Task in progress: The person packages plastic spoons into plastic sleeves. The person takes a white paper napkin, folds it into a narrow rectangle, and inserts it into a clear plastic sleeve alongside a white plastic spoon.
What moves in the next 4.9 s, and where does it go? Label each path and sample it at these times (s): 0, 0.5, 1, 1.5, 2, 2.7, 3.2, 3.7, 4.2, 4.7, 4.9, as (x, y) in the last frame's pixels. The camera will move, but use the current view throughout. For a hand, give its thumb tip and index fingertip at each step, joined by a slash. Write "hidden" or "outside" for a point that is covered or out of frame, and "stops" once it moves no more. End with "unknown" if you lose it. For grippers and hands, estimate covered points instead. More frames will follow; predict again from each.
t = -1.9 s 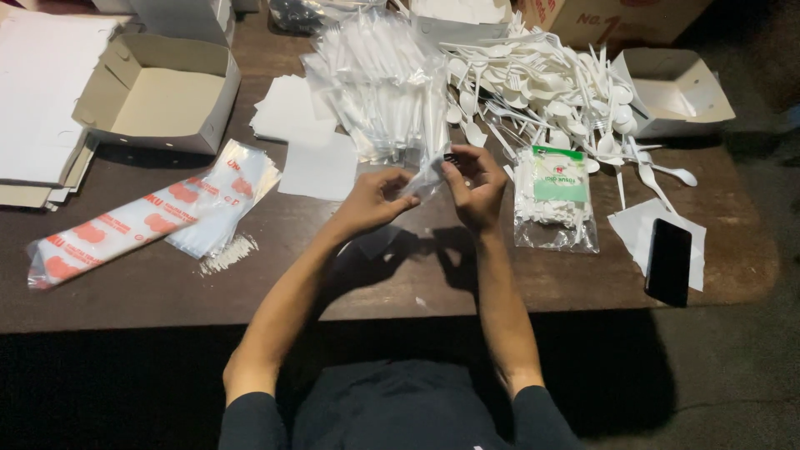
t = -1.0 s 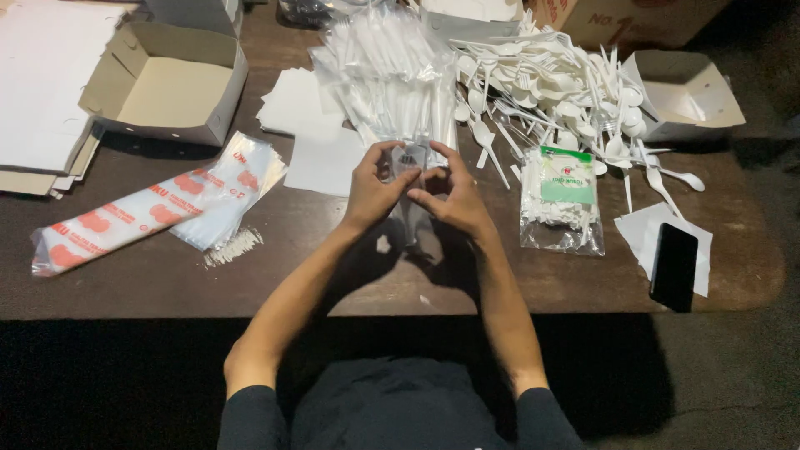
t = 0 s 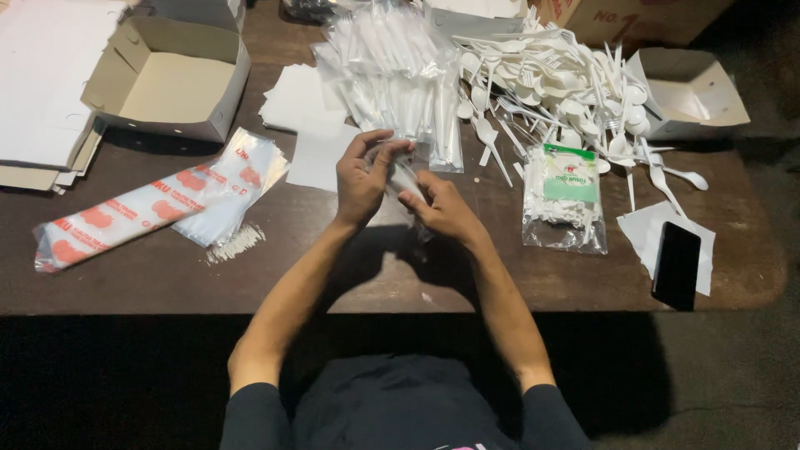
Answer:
clear plastic sleeve with napkin-wrapped cutlery: (408, 190) (409, 193) (435, 216) (440, 239) (444, 227) (444, 227) (444, 227) (444, 227) (444, 227) (427, 232) (427, 230)
paper-wrapped toothpick: hidden hidden hidden hidden hidden hidden (596, 253) (592, 241) (552, 214) (405, 180) (400, 182)
left hand: (397, 145)/(396, 133) (395, 145)/(393, 130) (415, 175)/(397, 145) (435, 203)/(439, 191) (430, 211)/(432, 192) (553, 275)/(565, 252) (569, 269)/(583, 236) (563, 275)/(580, 236) (536, 201)/(532, 184) (405, 173)/(395, 156) (401, 177)/(385, 160)
right hand: (402, 193)/(410, 195) (401, 206)/(409, 207) (439, 203)/(439, 204) (439, 212)/(446, 200) (434, 225)/(438, 204) (582, 257)/(586, 260) (588, 247)/(596, 239) (598, 258)/(599, 265) (559, 235)/(558, 238) (424, 213)/(448, 202) (419, 228)/(440, 222)

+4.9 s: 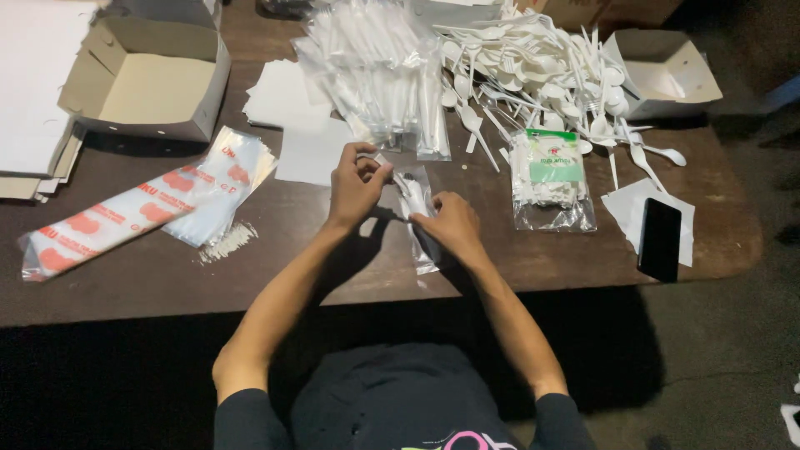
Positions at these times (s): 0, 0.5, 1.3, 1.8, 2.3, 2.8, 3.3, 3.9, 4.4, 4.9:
clear plastic sleeve with napkin-wrapped cutlery: (419, 217) (399, 200) (394, 198) (401, 189) (399, 197) (390, 191) (394, 177) (372, 168) (378, 176) (375, 185)
paper-wrapped toothpick: (390, 171) (343, 146) (371, 171) hidden hidden hidden hidden hidden hidden hidden
left hand: (390, 166)/(374, 150) (330, 136)/(309, 123) (373, 156)/(365, 153) (388, 168)/(376, 145) (396, 183)/(391, 168) (379, 163)/(355, 129) (406, 146)/(411, 138) (366, 132)/(360, 118) (371, 137)/(381, 139) (362, 143)/(373, 151)
right hand: (410, 216)/(431, 210) (408, 209)/(413, 197) (403, 210)/(406, 194) (407, 206)/(410, 184) (398, 210)/(402, 183) (384, 204)/(393, 185) (389, 179)/(394, 169) (378, 189)/(382, 201) (376, 187)/(376, 196) (371, 192)/(371, 178)

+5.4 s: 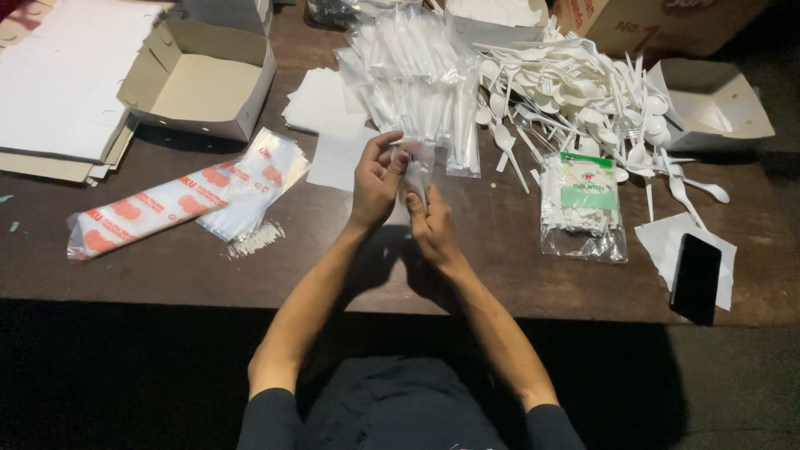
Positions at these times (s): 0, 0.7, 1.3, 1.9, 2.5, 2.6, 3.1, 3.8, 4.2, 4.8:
clear plastic sleeve with napkin-wrapped cutlery: (416, 185) (417, 203) (416, 199) (411, 200) (389, 195) (388, 190) (424, 112) hidden hidden hidden
left hand: (406, 155)/(402, 138) (414, 157)/(418, 154) (427, 166)/(434, 158) (411, 152)/(412, 155) (377, 132)/(379, 137) (379, 130)/(380, 136) (415, 191)/(400, 157) (412, 180)/(400, 160) (415, 181)/(404, 159) (496, 200)/(492, 196)
right hand: (412, 195)/(417, 203) (415, 193)/(419, 183) (409, 199)/(412, 201) (403, 202)/(408, 191) (392, 211)/(400, 194) (393, 210)/(396, 192) (430, 130)/(434, 117) (432, 53)/(437, 52) (442, 63)/(449, 58) (592, 151)/(595, 153)

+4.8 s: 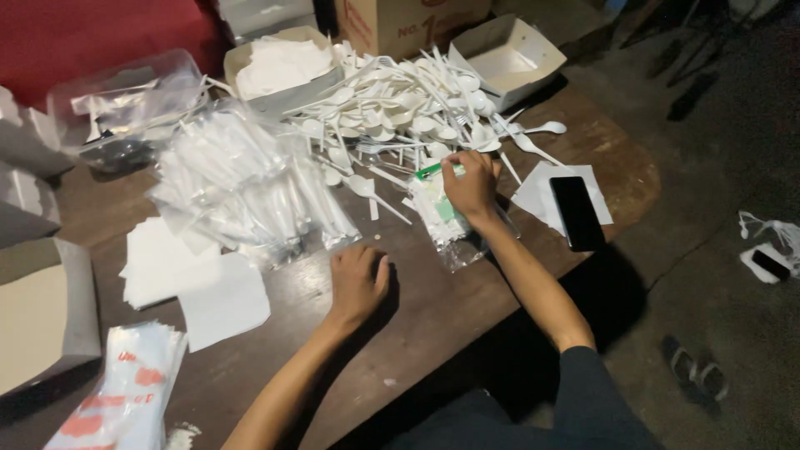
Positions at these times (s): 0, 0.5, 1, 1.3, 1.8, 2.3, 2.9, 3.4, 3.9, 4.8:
white plastic spoon: (502, 155) (502, 155) (494, 155) (510, 154) (339, 271) (333, 301) (343, 317) stops
left hand: (390, 259)/(384, 257) (473, 240)/(461, 207) (470, 243)/(461, 208) (458, 237)/(448, 209) (325, 258)/(313, 241) (324, 290)/(317, 283) (413, 252)/(393, 203) (414, 251)/(400, 183) (414, 242)/(402, 187) (321, 280)/(308, 276)
right hand: (443, 164)/(447, 164) (498, 180)/(511, 169) (508, 179)/(511, 180) (524, 182)/(522, 180) (362, 300)/(370, 305) (336, 323)/(339, 319) (409, 181)/(410, 180) (416, 157)/(416, 146) (426, 159)/(427, 157) (357, 335)/(354, 337)

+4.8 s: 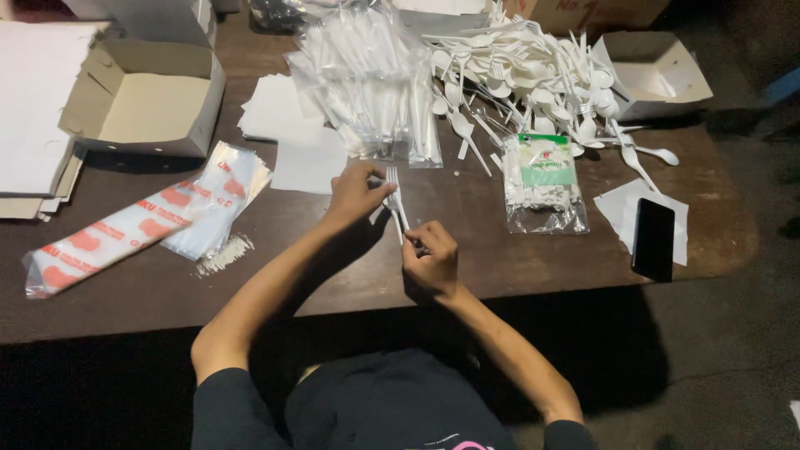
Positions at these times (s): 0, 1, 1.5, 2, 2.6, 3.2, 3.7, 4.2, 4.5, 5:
white plastic spoon: (401, 217) (382, 205) (367, 218) (367, 218) (393, 217) (385, 201) (386, 206) (381, 217) (386, 220) (400, 218)
white plastic fork: (395, 202) (391, 212) (393, 223) (395, 235) (396, 226) (389, 206) (389, 208) (385, 218) (389, 221) (402, 220)
white paper napkin: (308, 161) (312, 155) (314, 162) (362, 187) (441, 217) (405, 226) (395, 232) stops
left hand: (393, 185)/(383, 178) (334, 182)/(329, 165) (314, 178)/(311, 175) (336, 157)/(341, 149) (389, 195)/(383, 178) (362, 173)/(365, 153) (366, 190)/(366, 177) (367, 203)/(366, 194) (370, 210)/(367, 202) (395, 222)/(394, 217)
right hand: (407, 237)/(405, 235) (379, 213)/(385, 213) (358, 210)/(357, 182) (398, 178)/(394, 171) (460, 212)/(462, 208) (422, 218)/(429, 212) (399, 221)/(394, 207) (406, 225)/(398, 215) (405, 226)/(403, 220) (407, 223)/(407, 217)

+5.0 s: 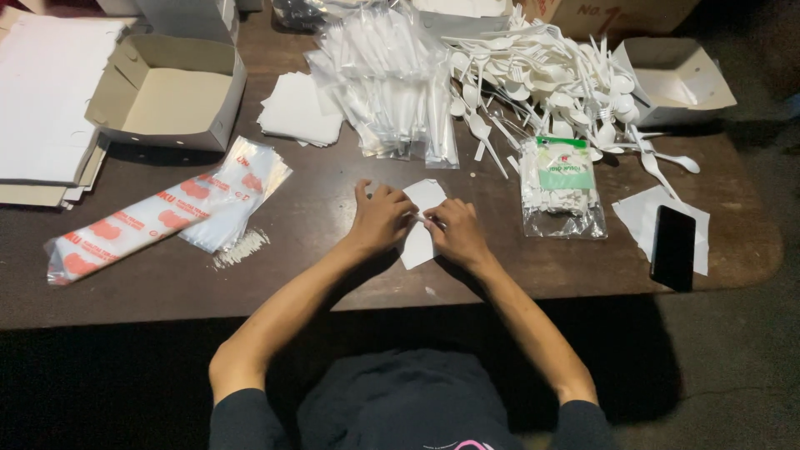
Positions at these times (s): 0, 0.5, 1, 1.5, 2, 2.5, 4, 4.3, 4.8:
right hand: (424, 223)/(424, 217) (438, 202)/(439, 187) (443, 196)/(448, 178) (439, 199)/(444, 194) (440, 201)/(442, 197) (422, 230)/(419, 221) (419, 224)/(431, 217) (425, 221)/(429, 215) (425, 224)/(422, 215)

